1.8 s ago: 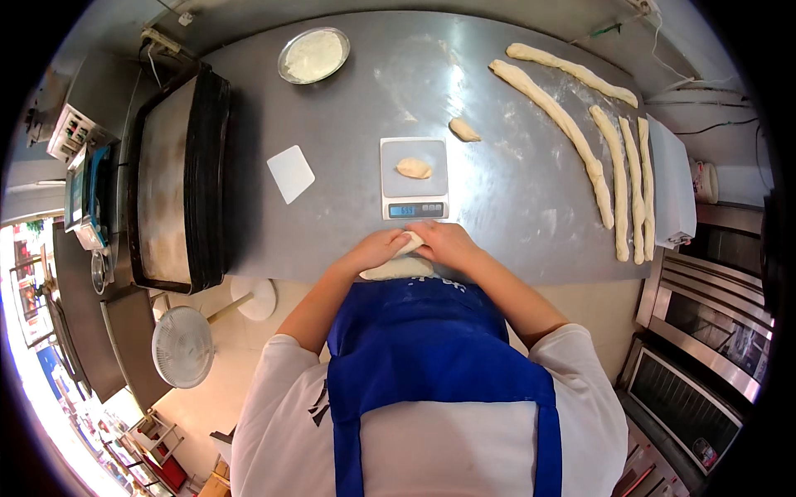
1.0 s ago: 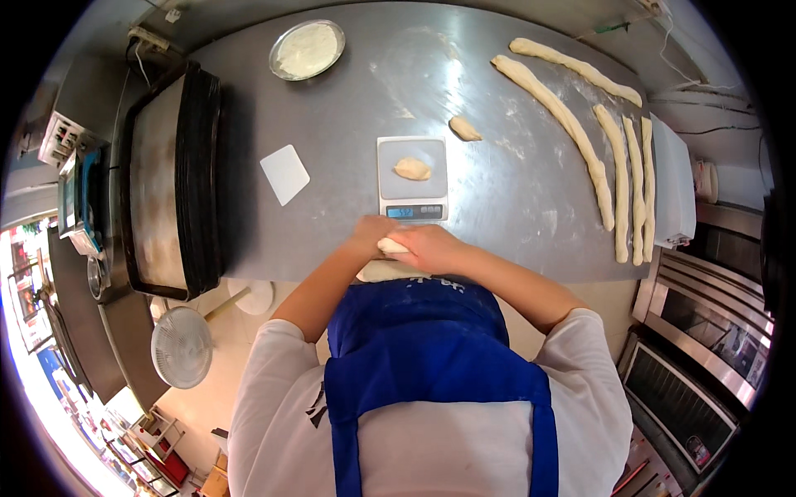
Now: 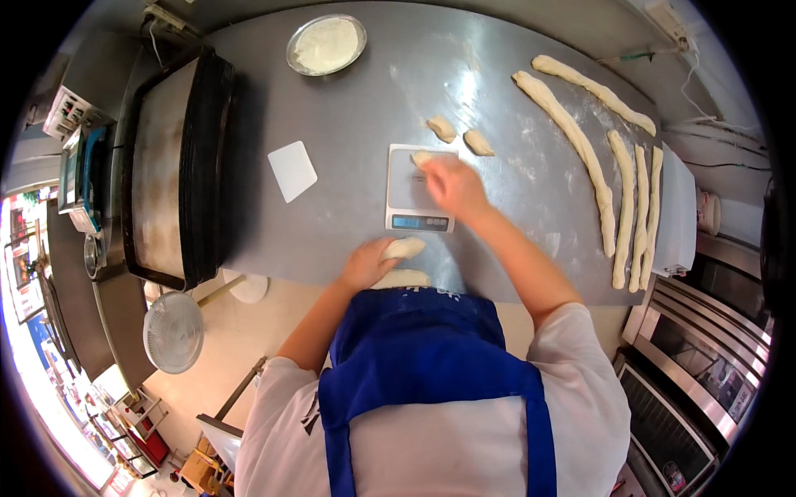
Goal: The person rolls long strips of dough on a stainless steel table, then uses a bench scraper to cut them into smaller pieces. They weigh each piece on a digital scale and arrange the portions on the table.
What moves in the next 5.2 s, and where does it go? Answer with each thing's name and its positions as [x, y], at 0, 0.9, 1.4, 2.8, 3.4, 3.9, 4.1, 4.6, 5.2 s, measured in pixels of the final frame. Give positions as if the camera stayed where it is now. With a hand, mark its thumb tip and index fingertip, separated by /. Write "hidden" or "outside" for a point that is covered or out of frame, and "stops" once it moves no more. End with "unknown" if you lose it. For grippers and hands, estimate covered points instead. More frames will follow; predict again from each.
short dough strip: [396, 255] [403, 282] [398, 260] [399, 282] [404, 279] [395, 252] [392, 250] [417, 263] [359, 257]
small dough piece: hidden hidden [403, 182] [413, 181] [413, 181] [377, 159] [364, 128] [368, 136] [368, 136]
small dough piece: hidden hidden hidden hidden [398, 237] [439, 172] stops
left hand: [398, 260]/[394, 243] [416, 265]/[406, 261] [401, 260]/[399, 236] [418, 276]/[413, 267] [408, 270]/[402, 250] [394, 262]/[383, 244] [395, 257]/[385, 246] [424, 267]/[421, 248] [415, 274]/[412, 259]
right hand: [429, 183]/[424, 171] [425, 263]/[427, 261] [407, 181]/[411, 163] [425, 262]/[426, 258] [395, 249]/[398, 221] [386, 167]/[392, 160] [360, 151]/[365, 142] [428, 261]/[420, 244] [419, 264]/[420, 261]

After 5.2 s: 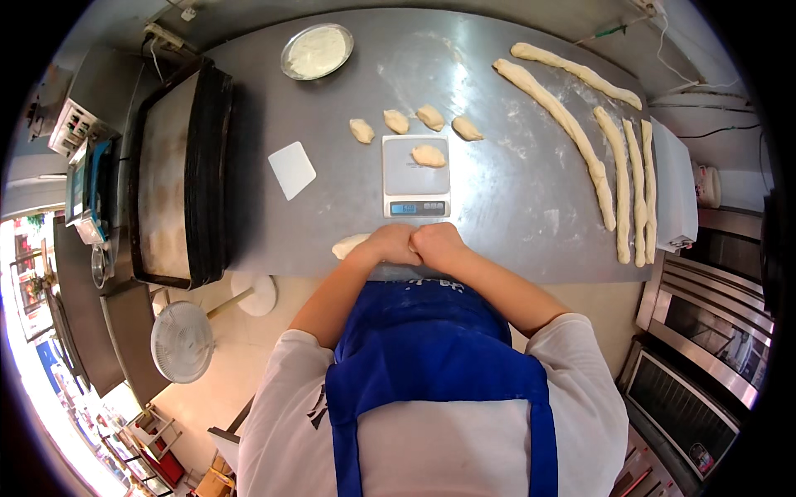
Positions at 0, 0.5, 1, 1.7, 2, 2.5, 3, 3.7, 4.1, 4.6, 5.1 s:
short dough strip: [361, 245] [364, 244] [382, 246] [407, 243] [397, 258] [409, 244] [409, 244] [405, 244] [404, 251] [401, 251] [412, 250]
small dough piece: [428, 155] [428, 155] [455, 126] [499, 133] stops
small dough piece: hidden [386, 220] [415, 172] [415, 172] [415, 172] [407, 186] [437, 202] [413, 174] [413, 174] [412, 176] [405, 205]
left hand: [418, 260]/[414, 247] [423, 249]/[416, 236] [392, 260]/[387, 235] [413, 254]/[413, 242] [412, 267]/[413, 254] [414, 209]/[407, 183] [429, 206]/[435, 182] [415, 253]/[411, 234] [407, 266]/[407, 246] [407, 264]/[406, 240] [413, 215]/[406, 196]
right hand: [421, 250]/[421, 247] [392, 234]/[391, 220] [459, 135]/[461, 127] [417, 254]/[409, 232] [418, 257]/[416, 247] [415, 192]/[414, 184] [428, 222]/[436, 225] [432, 246]/[434, 223] [430, 251]/[431, 241] [425, 159]/[426, 156] [412, 210]/[418, 205]

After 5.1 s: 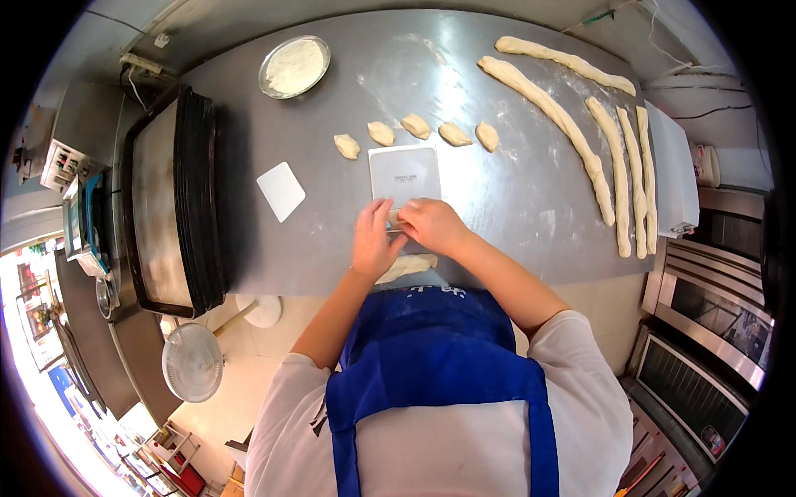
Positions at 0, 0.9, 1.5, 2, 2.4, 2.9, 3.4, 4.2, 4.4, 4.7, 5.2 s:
short dough strip: [405, 266] [394, 264] [397, 262] [393, 262] [398, 263] [376, 258] [396, 254] [394, 276] [398, 272] [401, 266] [401, 266]
small dough piece: [396, 219] [398, 179] [395, 183] [464, 157] [519, 140] stops
left hand: [404, 230]/[394, 211] [413, 275]/[408, 251] [404, 273]/[400, 251] [402, 272]/[396, 255] [415, 267]/[413, 258] [407, 262]/[400, 257] [404, 272]/[398, 244] [409, 280]/[405, 266] [405, 284]/[397, 269] [402, 247]/[391, 220] [414, 220]/[427, 200]
right hand: [402, 225]/[407, 219] [428, 251]/[430, 259] [408, 186]/[399, 171] [490, 154]/[503, 138] [417, 257]/[412, 247] [421, 261]/[422, 260] [393, 203]/[387, 175] [418, 267]/[413, 258] [424, 259]/[424, 253] [417, 185]/[417, 173] [420, 237]/[418, 229]

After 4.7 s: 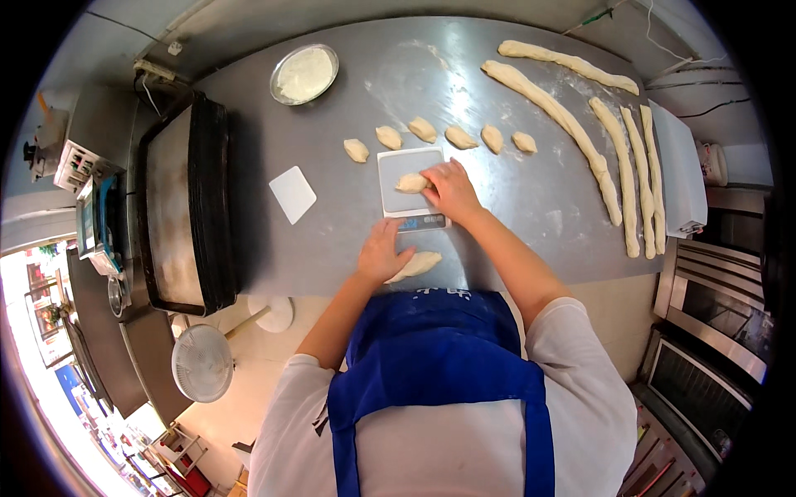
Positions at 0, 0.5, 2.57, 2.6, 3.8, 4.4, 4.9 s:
small dough piece: [413, 183] hidden [508, 116] stops
left hand: [411, 249]/[401, 222] [423, 222]/[435, 203] [414, 260]/[410, 254] [417, 260]/[416, 255] [406, 271]/[400, 248] [402, 262]/[405, 262] [418, 277]/[411, 259]
right hand: [425, 188]/[425, 177] [428, 238]/[426, 229] [421, 256]/[409, 239] [421, 257]/[410, 241] [401, 208]/[395, 180] [419, 266]/[420, 255] [428, 210]/[428, 203]

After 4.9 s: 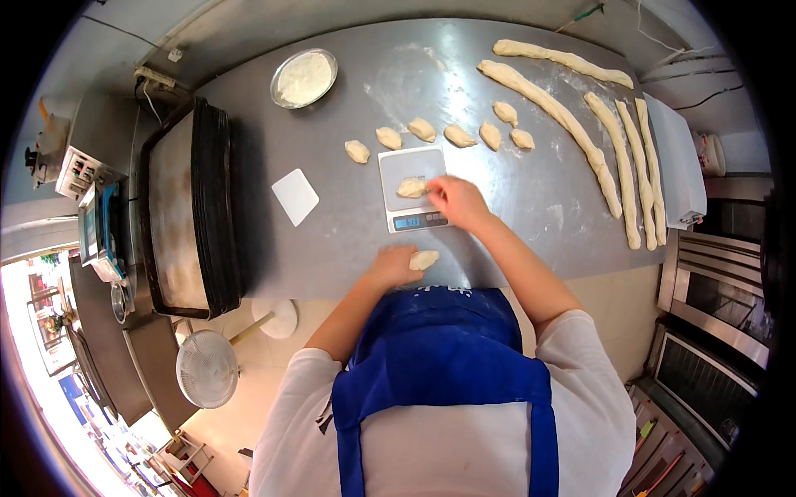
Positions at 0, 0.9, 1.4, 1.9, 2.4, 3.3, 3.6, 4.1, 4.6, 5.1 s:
small dough piece: [413, 188] [412, 188] [411, 188] [407, 190] [468, 107] stops
small dough piece: hidden hidden hidden hidden hidden hidden hidden [375, 232] [416, 180] [416, 180]
left hand: [422, 276]/[414, 258] [433, 203]/[429, 166] [415, 281]/[411, 258] [418, 273]/[414, 253] [419, 278]/[415, 257] [424, 269]/[422, 263] [426, 264]/[420, 259] [423, 264]/[419, 233] [416, 266]/[410, 253] [429, 275]/[427, 266]
right hand: [430, 208]/[430, 201] [430, 240]/[435, 234] [430, 252]/[432, 256] [416, 189]/[416, 180] [471, 112]/[476, 107] [434, 259]/[431, 248] [434, 256]/[434, 252] [382, 247]/[369, 221] [415, 264]/[405, 248] [429, 260]/[429, 256]

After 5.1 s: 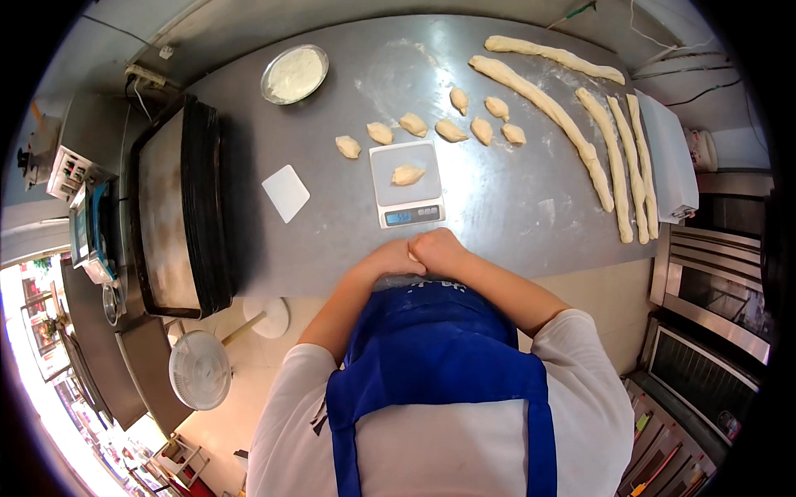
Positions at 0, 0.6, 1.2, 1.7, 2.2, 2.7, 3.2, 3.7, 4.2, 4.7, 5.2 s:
short dough strip: [400, 254] [403, 255] [395, 257] [403, 253] [411, 262] [410, 269] [406, 251] [402, 232] [427, 254] [419, 257] [414, 259]
small dough piece: [407, 175] [407, 175] [422, 110] [426, 104] stops
small dough piece: hidden [394, 194] [413, 154] [413, 154] [413, 154] [413, 154] [399, 159] [402, 179] [402, 179] [402, 179] [388, 105]
left hand: [422, 270]/[419, 262] [410, 271]/[398, 252] [404, 267]/[397, 254] [414, 265]/[410, 237] [421, 276]/[422, 254] [415, 265]/[407, 254] [410, 265]/[405, 249] [408, 243]/[410, 240] [432, 267]/[430, 263] [411, 266]/[409, 263] [405, 270]/[405, 252]
right hand: [421, 255]/[421, 252] [388, 222]/[387, 194] [423, 119]/[426, 111] [407, 252]/[398, 239] [414, 267]/[415, 257] [410, 271]/[413, 268] [394, 164]/[407, 157] [406, 225]/[383, 207] [431, 261]/[423, 250] [424, 261]/[421, 242] [391, 119]/[396, 100]

